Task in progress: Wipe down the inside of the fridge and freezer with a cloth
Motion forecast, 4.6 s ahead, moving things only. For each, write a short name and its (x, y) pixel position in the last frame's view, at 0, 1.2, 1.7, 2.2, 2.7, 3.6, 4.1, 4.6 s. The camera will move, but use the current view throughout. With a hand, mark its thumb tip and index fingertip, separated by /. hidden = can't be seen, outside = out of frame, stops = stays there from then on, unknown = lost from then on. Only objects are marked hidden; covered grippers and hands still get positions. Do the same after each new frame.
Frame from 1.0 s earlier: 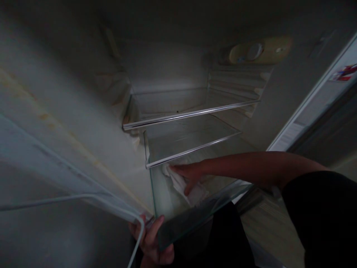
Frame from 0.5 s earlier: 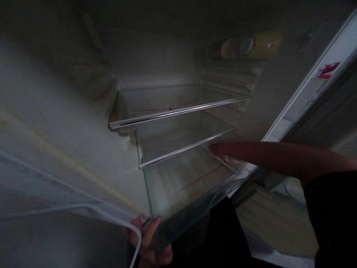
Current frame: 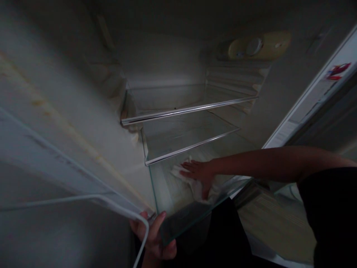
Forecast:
white cleaning cloth: (194, 181) hidden (195, 183) (189, 190) (254, 198) (202, 185) (210, 194) (166, 179)
clear greenish crisper drawer: (192, 190) (193, 187) (193, 187) (196, 183) (187, 146) (193, 142) stops
left hand: (168, 237)/(162, 217) (167, 237)/(162, 221) (167, 237)/(161, 217) (208, 246)/(216, 246) (211, 189)/(206, 173) (194, 182)/(190, 181) (227, 239)/(227, 237) (197, 210)/(198, 199)

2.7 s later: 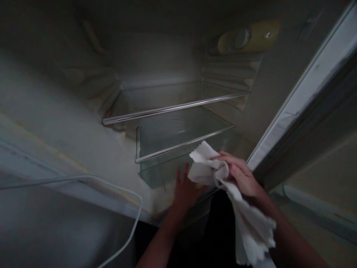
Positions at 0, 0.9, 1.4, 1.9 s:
white cleaning cloth: (231, 197) (189, 184) (197, 193) (157, 177)
left hand: (204, 187)/(200, 172) (180, 181)/(178, 179) (209, 237)/(208, 235) (184, 208)/(185, 197)
right hand: (230, 169)/(211, 166) (208, 185)/(207, 171) (188, 211)/(183, 193) (140, 178)/(139, 165)

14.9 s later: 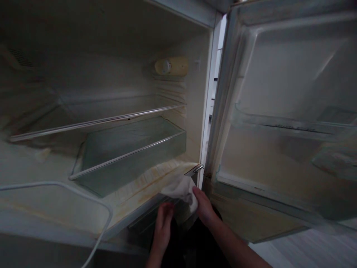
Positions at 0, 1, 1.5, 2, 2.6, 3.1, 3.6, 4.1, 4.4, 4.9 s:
white cleaning cloth: (182, 194) (206, 221) (242, 180) (310, 102) (252, 131) (248, 130) (246, 123) (268, 137) (274, 133) (244, 121)
left hand: (176, 209)/(175, 204) (198, 232)/(207, 227) (238, 227)/(240, 210) (235, 195)/(231, 191) (231, 197)/(226, 193) (233, 196)/(228, 193) (231, 197)/(226, 194) (236, 195)/(231, 192) stops

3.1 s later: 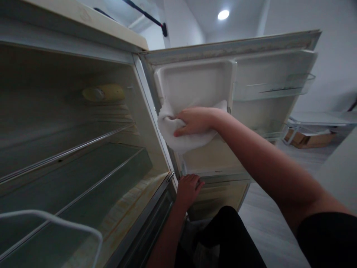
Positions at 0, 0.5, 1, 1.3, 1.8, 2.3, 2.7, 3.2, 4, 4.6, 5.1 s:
white cleaning cloth: (187, 131) (184, 127) (200, 131) (202, 127) (182, 125) (203, 128) (199, 126) (184, 127) (189, 121) (200, 121) (194, 121)
left hand: (203, 183)/(199, 183) (202, 185)/(198, 184) (205, 181)/(201, 181) (204, 180)/(200, 181) (204, 179)/(201, 179) (203, 181)/(200, 181) (212, 183)/(199, 184) (211, 185)/(200, 183) (210, 186)/(198, 184) (210, 186)/(199, 184) (213, 183)/(202, 182)
right hand: (175, 136)/(177, 128) (168, 136)/(173, 125) (193, 131)/(199, 125) (195, 132)/(203, 122) (168, 131)/(178, 124) (197, 133)/(206, 122) (188, 128)/(203, 124) (173, 137)/(179, 127) (176, 120)/(174, 120) (201, 124)/(195, 116) (179, 125)/(177, 120)

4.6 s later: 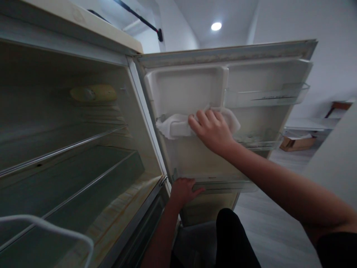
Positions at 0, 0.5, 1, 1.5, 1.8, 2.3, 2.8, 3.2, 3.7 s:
white cleaning cloth: (195, 124) (189, 125) (186, 124) (205, 121) (202, 124) (211, 73) (187, 91) (189, 94) (194, 110)
left hand: (204, 189)/(193, 188) (207, 187)/(196, 185) (205, 188)/(194, 186) (207, 185)/(196, 184) (209, 185)/(197, 183) (209, 183)/(198, 181) (208, 185)/(197, 183) stops
right hand: (196, 128)/(190, 120) (174, 128)/(172, 123) (169, 129)/(164, 122) (208, 122)/(204, 120) (201, 124)/(201, 122) (230, 59)/(205, 67) (181, 111)/(180, 103) (190, 101)/(190, 98) (198, 116)/(196, 118)

